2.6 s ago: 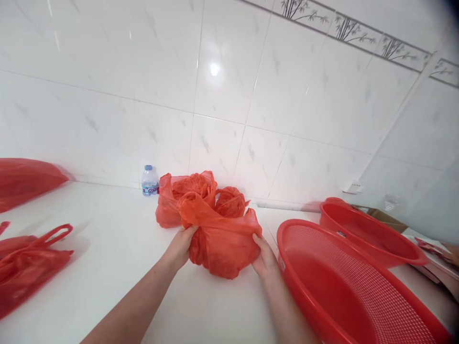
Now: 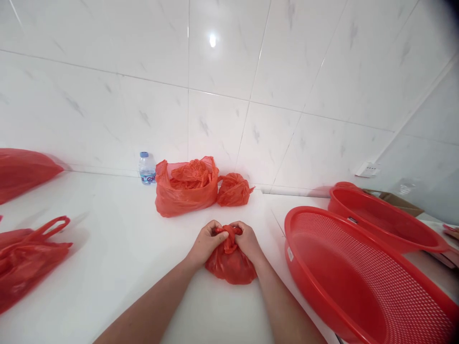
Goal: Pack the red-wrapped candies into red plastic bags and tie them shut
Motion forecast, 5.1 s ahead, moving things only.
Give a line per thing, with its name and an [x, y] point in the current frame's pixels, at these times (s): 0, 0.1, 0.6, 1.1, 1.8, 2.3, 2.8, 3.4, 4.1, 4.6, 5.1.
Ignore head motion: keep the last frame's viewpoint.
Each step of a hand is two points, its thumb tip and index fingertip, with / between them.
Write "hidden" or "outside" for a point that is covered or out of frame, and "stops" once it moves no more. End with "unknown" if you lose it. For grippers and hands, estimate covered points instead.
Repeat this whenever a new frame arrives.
red plastic bag: [231, 261] [233, 264] [231, 265] [237, 261] [234, 260] [231, 267] [228, 272] [36, 280] [47, 275] stops
left hand: [228, 233]/[221, 234] [230, 240]/[223, 236] [218, 238]/[215, 240] [229, 241]/[227, 243] [212, 253]/[210, 258] [205, 282]/[206, 269] [217, 302]/[224, 272] [48, 296]/[57, 251] [207, 173]/[208, 168] [201, 166]/[199, 172] [214, 155]/[213, 146]
right hand: [230, 236]/[230, 228] [231, 234]/[230, 233] [228, 242]/[226, 232] [246, 231]/[240, 223] [254, 223]/[258, 221] [257, 219]/[258, 219] [250, 223]/[250, 221] [243, 229]/[241, 227] [230, 237]/[225, 240] [232, 234]/[226, 237] [234, 229]/[232, 222]

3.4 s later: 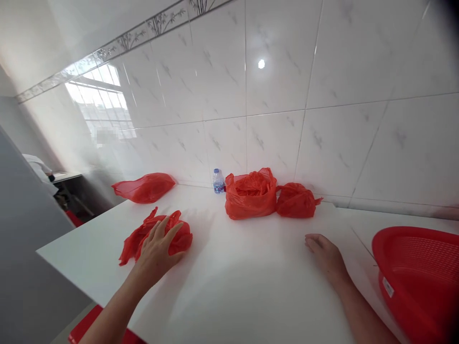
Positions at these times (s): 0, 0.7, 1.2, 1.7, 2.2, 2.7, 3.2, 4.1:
red plastic bag: hidden hidden hidden [270, 164] [287, 227] [277, 247] [279, 240] [294, 242]
left hand: [181, 249]/[183, 225] [266, 181]/[266, 176] [259, 176]/[258, 180] [272, 165]/[270, 157] [271, 223]/[276, 223] [271, 231]/[268, 221] [269, 233]/[265, 233] [281, 243]/[275, 247]
right hand: [308, 240]/[305, 238] [293, 246]/[288, 248] [295, 243]/[288, 245] [297, 237]/[294, 230] [294, 239]/[305, 224] [290, 247]/[280, 239] [315, 238]/[311, 238] [294, 245]/[292, 239]

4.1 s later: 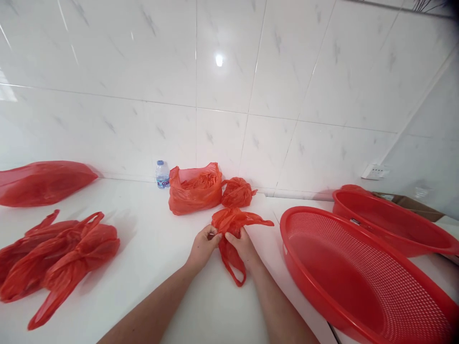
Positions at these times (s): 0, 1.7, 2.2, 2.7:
red plastic bag: [231, 228] [231, 235] [223, 252] [227, 252]
left hand: [221, 231]/[215, 236] [199, 222]/[202, 221] [226, 253]/[228, 262] unknown

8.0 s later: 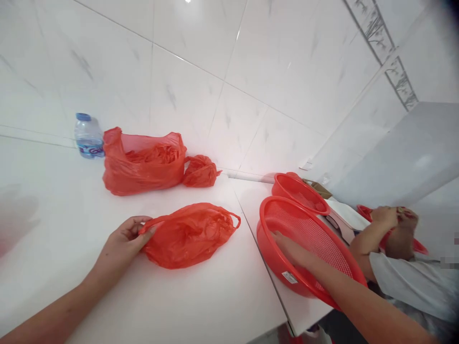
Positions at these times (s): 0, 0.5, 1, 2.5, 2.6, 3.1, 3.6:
red plastic bag: [188, 236] [190, 245] [187, 248] [188, 247] [189, 247] [184, 249] [191, 246]
handful of red-wrapped candies: hidden hidden [255, 214] [195, 236] stops
handful of red-wrapped candies: hidden hidden hidden [284, 245] [292, 223] [204, 234] [212, 231]
red plastic colander: [305, 247] [305, 247] [305, 247] [305, 247] [305, 247] [305, 247] [320, 262]
left hand: [157, 228]/[153, 224] [149, 227]/[150, 221] [147, 227]/[144, 232] [158, 233]/[158, 233] [159, 233]/[157, 235] [155, 233]/[154, 237] [155, 230]/[152, 235]

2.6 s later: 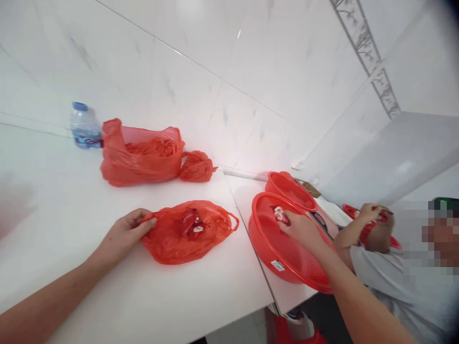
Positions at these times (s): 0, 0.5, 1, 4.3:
red plastic bag: [185, 234] [180, 235] [187, 233] [195, 211]
handful of red-wrapped candies: [281, 215] [199, 223] [207, 221] hidden
red plastic colander: [293, 241] [293, 241] [303, 247] [291, 220]
left hand: [156, 220]/[155, 223] [154, 219]/[152, 224] [154, 217]/[150, 222] [179, 183]/[186, 184]
right hand: [280, 223]/[286, 228] [211, 223]/[211, 211] [239, 232]/[242, 217] [211, 195]/[211, 198]

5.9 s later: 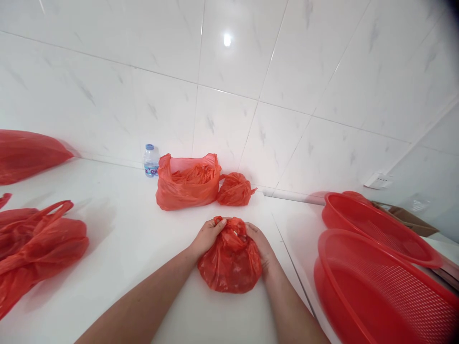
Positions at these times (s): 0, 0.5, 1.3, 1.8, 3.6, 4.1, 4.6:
red plastic bag: [231, 259] [231, 260] [254, 242] [246, 263] hidden hidden hidden
red plastic bag: hidden hidden hidden hidden hidden [181, 171] [193, 137]
left hand: [229, 220]/[236, 220] [234, 228]/[230, 229] [232, 231]/[234, 237] [245, 259]/[248, 237] [196, 172]/[194, 171] [186, 163]/[182, 164] [190, 142]/[188, 146]

